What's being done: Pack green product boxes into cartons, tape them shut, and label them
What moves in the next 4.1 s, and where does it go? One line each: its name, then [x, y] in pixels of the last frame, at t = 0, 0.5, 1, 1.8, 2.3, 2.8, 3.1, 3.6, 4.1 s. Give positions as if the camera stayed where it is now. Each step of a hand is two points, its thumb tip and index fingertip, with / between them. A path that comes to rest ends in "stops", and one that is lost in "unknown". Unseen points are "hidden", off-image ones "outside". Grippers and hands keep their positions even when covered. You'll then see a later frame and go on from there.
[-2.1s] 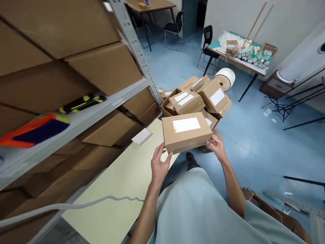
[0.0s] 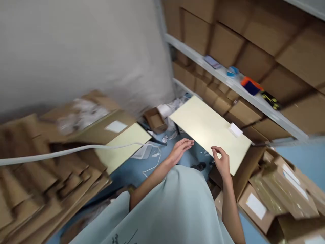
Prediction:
left hand: [191, 143]/[189, 143] [65, 182]/[81, 177] outside/[43, 237] outside outside outside outside outside [123, 240]/[119, 243]
right hand: [213, 150]/[211, 149] [110, 144]/[114, 144] [29, 208]/[38, 209] outside outside outside outside outside [123, 230]/[119, 237]

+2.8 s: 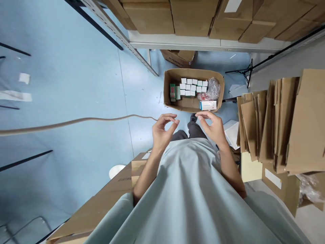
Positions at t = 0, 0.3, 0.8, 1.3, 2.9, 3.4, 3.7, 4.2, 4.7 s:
green product box with pink picture: [192, 94] [192, 94] [192, 94] [192, 94] [191, 106] [222, 137] [234, 193] outside outside
left hand: [179, 120]/[174, 123] [184, 94]/[182, 97] [184, 96]/[185, 94] [186, 98]/[186, 95] unknown
right hand: [198, 116]/[195, 116] [196, 93]/[194, 94] [189, 97]/[189, 95] [191, 101]/[189, 96] [191, 113]/[194, 107] [218, 149]/[236, 149] [232, 221]/[251, 232] outside outside

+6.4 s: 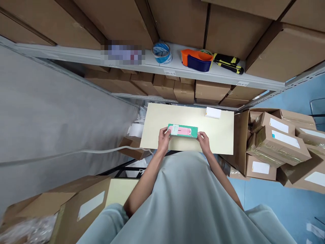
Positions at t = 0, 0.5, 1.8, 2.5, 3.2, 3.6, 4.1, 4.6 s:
green product box with pink picture: [183, 131] [180, 135] [169, 126] [174, 127] [179, 133] [178, 134] [177, 135] [175, 135]
left hand: [170, 129]/[168, 128] [172, 134]/[171, 129] [164, 139]/[166, 137] [168, 141]/[171, 139] [171, 147]/[174, 139] [170, 148]/[173, 140] [170, 150]/[172, 141] [173, 151]/[166, 130]
right hand: [198, 133]/[197, 135] [188, 136]/[189, 137] [176, 116]/[183, 104] [178, 122]/[184, 111] [183, 126]/[189, 117] [181, 128]/[188, 118] [180, 129]/[187, 120] [175, 130]/[185, 121]

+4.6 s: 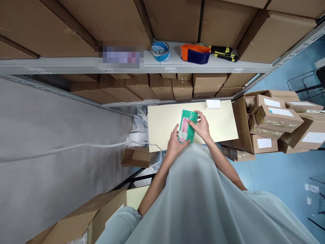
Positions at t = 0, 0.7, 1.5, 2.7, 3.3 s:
left hand: [190, 141]/[177, 125] [181, 143]/[183, 131] [182, 142]/[186, 136] [189, 138]/[188, 129] [183, 139]/[188, 134]
right hand: [187, 121]/[194, 111] [191, 120]/[192, 114] [197, 116]/[195, 108] [193, 117]/[194, 112] [195, 115]/[192, 111]

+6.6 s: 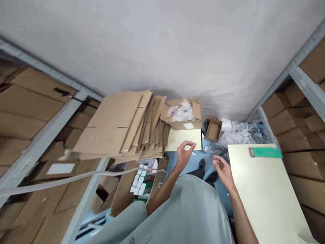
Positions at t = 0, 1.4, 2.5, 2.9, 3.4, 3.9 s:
bundle of flattened cartons: [116, 125] [116, 125] [120, 120] [120, 116] [115, 113] [112, 114]
left hand: [195, 143]/[194, 145] [119, 157]/[116, 146] [117, 154]/[115, 140] [116, 147]/[106, 136] [104, 142]/[95, 132] [101, 142]/[92, 132]
right hand: [214, 161]/[213, 157] [123, 144]/[129, 139] [129, 140]/[133, 134] [120, 136]/[121, 135] [139, 140]/[139, 139] unknown

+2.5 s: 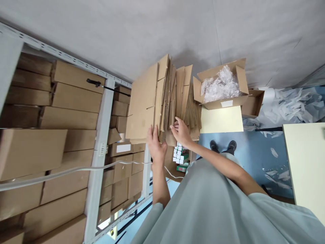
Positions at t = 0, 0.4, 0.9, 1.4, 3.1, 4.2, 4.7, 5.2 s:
foldable brown carton blank: hidden [176, 94] [176, 94] hidden hidden outside outside outside
bundle of flattened cartons: [151, 102] [150, 97] [145, 95] [143, 96] [129, 127] hidden hidden hidden
left hand: [162, 139]/[156, 126] [160, 133]/[147, 122] [148, 129]/[136, 120] [145, 130]/[133, 120] unknown
right hand: [170, 125]/[171, 118] [160, 122]/[160, 121] [178, 124]/[177, 122] unknown

